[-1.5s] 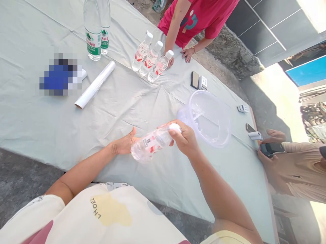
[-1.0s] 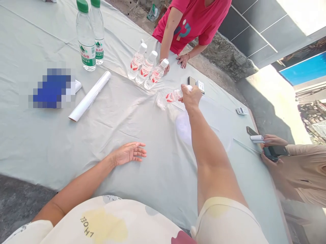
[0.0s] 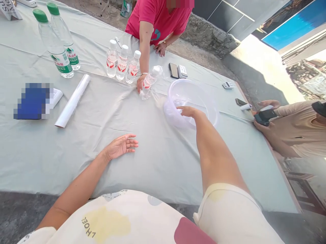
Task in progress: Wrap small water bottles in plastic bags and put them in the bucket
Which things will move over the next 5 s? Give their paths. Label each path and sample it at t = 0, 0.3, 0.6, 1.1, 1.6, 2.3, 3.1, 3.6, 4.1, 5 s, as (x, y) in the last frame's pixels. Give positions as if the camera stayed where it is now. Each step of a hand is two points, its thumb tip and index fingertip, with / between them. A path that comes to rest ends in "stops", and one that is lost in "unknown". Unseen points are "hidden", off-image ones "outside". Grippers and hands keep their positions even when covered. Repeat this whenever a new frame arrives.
clear plastic wrap sheet: hidden (194, 100) (197, 107) (195, 101) (139, 141) (129, 158) (133, 161) (139, 155) (142, 156) (142, 154)
left hand: (129, 136)/(135, 136) (129, 137)/(135, 136) (128, 138)/(134, 137) (128, 139)/(133, 137) (132, 145)/(133, 143) (117, 149)/(118, 150) (113, 147)/(115, 149) (115, 143)/(117, 144) (122, 149)/(128, 148) (122, 164)/(124, 136)
right hand: (180, 103)/(182, 105) (189, 104)/(191, 106) (194, 112)/(197, 107) (189, 106)/(193, 96) (132, 152)/(134, 144) (147, 150)/(138, 152) (140, 155)/(143, 153) (129, 157)/(127, 151) (118, 163)/(122, 136) (163, 164)/(165, 151)

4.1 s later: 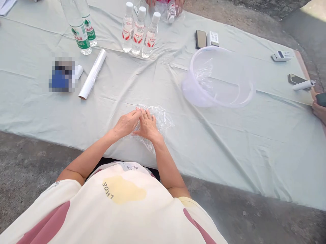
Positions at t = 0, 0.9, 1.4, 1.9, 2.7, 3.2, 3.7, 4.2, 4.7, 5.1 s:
small water bottle with red label: (151, 36) (151, 36) (151, 36) (146, 67) (137, 125) (135, 125) (137, 126) (138, 122) (141, 123) (146, 123)
clear plastic wrap sheet: (154, 125) (154, 127) (153, 124) (153, 124) (153, 124) (155, 129) (153, 127) (155, 124) (156, 124) (163, 124)
left hand: (135, 118)/(140, 119) (135, 135)/(137, 110) (138, 136)/(139, 112) (138, 136)/(140, 111) (134, 132)/(139, 110) (126, 135)/(123, 133) (124, 137)/(125, 138) (131, 138)/(131, 138) (141, 139)/(143, 143) (150, 142)/(154, 145)
right hand: (132, 133)/(136, 109) (175, 139)/(179, 128) (153, 68)/(159, 57) unknown

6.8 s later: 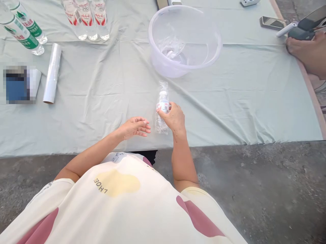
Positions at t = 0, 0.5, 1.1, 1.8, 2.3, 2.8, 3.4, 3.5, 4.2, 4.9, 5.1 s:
small water bottle with red label: (162, 111) (163, 109) (131, 101) (79, 87) (91, 22) (109, 21) outside stops
clear plastic wrap sheet: (162, 108) (164, 105) (135, 95) (79, 87) (90, 24) (109, 24) outside stops
clear plastic wrap sheet: hidden hidden hidden hidden hidden hidden (180, 19) (161, 43) (132, 111) (123, 114) (124, 114)
left hand: (149, 121)/(148, 123) (149, 116)/(155, 123) (131, 107)/(132, 106) (104, 90)/(105, 87) (113, 91)/(120, 89) (116, 93)/(121, 91) (116, 93)/(121, 92) (117, 94)/(123, 93) (118, 108)/(124, 106) (102, 100)/(106, 106) (106, 102)/(109, 107)
right hand: (158, 109)/(166, 105) (160, 109)/(172, 105) (144, 110)/(151, 103) (121, 100)/(120, 96) (127, 4)/(128, 13) (122, 4)/outside (174, 27)/(177, 31) (156, 54)/(157, 56) (126, 116)/(126, 111) (163, 115)/(164, 115) (141, 113)/(139, 110)

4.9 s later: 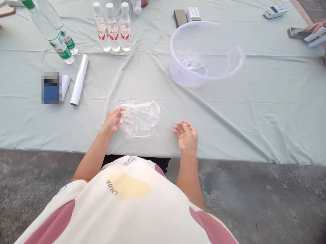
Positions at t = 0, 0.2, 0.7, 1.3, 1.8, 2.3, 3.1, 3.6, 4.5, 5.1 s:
clear plastic wrap sheet: (140, 119) (141, 119) (140, 121) (143, 119) (132, 124) (142, 120) (136, 123) (135, 125) (135, 128) (131, 126)
left hand: (122, 105)/(124, 111) (126, 107)/(127, 112) (120, 122)/(115, 106) (138, 117)/(137, 111) (103, 129)/(105, 117) (127, 124)/(128, 123) (109, 126)/(111, 132) (113, 127)/(110, 133) (114, 133)/(118, 110) (113, 133)/(118, 109)
right hand: (181, 123)/(181, 123) (159, 119)/(157, 117) (131, 128)/(129, 106) (128, 121)/(128, 106) unknown

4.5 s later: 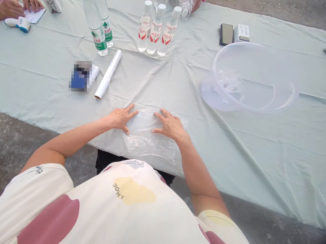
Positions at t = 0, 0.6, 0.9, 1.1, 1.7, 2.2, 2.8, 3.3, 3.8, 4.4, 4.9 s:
small water bottle with red label: (169, 33) (169, 33) (169, 33) (169, 33) (169, 39) (143, 120) (136, 128) (135, 128) (134, 127) (137, 129) (137, 128)
clear plastic wrap sheet: (152, 136) (149, 132) (150, 130) (151, 122) (151, 131) (151, 131) (151, 131) (151, 131) (151, 131) (150, 132) (153, 129)
left hand: (129, 134)/(139, 112) (127, 133)/(140, 111) (127, 132)/(142, 116) (130, 134)/(137, 115) (125, 142)/(139, 116) (129, 140)/(140, 115) (128, 139)/(140, 117) (125, 141)/(137, 119) (123, 127)/(127, 113) (123, 132)/(123, 135) (127, 132)/(127, 136)
right hand: (152, 131)/(154, 113) (144, 101)/(141, 103) (139, 99)/(139, 101) (148, 87)/(147, 88) (165, 43)/(170, 37) (145, 116)/(149, 120) (140, 122)/(140, 126) (137, 122)/(141, 127) (133, 125)/(140, 124) (138, 127)/(142, 122) (139, 128)/(147, 120)

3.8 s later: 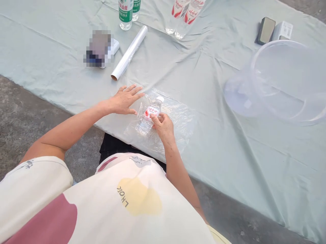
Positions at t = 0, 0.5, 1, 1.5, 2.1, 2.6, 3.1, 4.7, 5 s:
small water bottle with red label: (150, 116) (154, 118) (154, 117) (157, 119) (168, 122) (184, 127) (185, 132) (203, 137) (185, 126)
clear plastic wrap sheet: (164, 123) (166, 124) (172, 120) (176, 122) (178, 123) (182, 128) (189, 128) (212, 135) (199, 127)
left hand: (137, 114)/(144, 99) (136, 119)/(136, 122) (142, 120)/(141, 123) (155, 135)/(156, 136) (174, 157)/(173, 154) (190, 170)/(191, 171) unknown
right hand: (151, 113)/(155, 114) (156, 116)/(158, 112) (156, 117)/(163, 111) (154, 116)/(152, 112) (164, 116)/(171, 109) (199, 125)/(198, 119) (184, 120)/(186, 117) (216, 133)/(221, 136) (263, 144)/(254, 134)

